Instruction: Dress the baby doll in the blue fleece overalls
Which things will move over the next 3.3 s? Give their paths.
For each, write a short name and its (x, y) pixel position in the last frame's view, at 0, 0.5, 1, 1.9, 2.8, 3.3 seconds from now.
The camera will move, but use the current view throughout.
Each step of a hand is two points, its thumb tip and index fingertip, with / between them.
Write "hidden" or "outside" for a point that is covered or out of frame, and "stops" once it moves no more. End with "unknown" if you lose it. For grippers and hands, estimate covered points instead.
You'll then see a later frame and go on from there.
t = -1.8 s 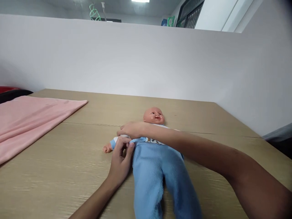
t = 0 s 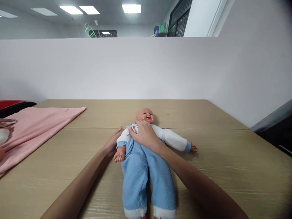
baby doll in white shirt: (144, 141) (145, 141) (147, 142) (147, 141) (148, 144) (149, 145)
blue fleece overalls: (146, 161) (149, 160) (152, 163) (152, 162) (152, 163) (152, 165)
right hand: (129, 129)/(132, 129) (132, 125)/(135, 123) (138, 126)/(142, 126) (138, 127)/(143, 128) (189, 151)/(187, 139) (184, 134)/(187, 130)

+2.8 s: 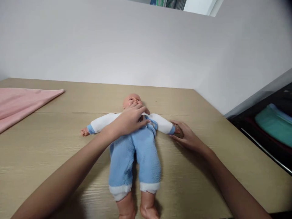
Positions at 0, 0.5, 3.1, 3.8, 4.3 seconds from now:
left hand: (148, 121)/(148, 116) (159, 124)/(159, 124) (147, 111)/(148, 110) (147, 113)/(147, 112) (118, 125)/(117, 128)
right hand: (171, 134)/(170, 124) (167, 118)/(171, 115) (147, 116)/(147, 111) (163, 128)/(157, 121) (151, 131)/(152, 130)

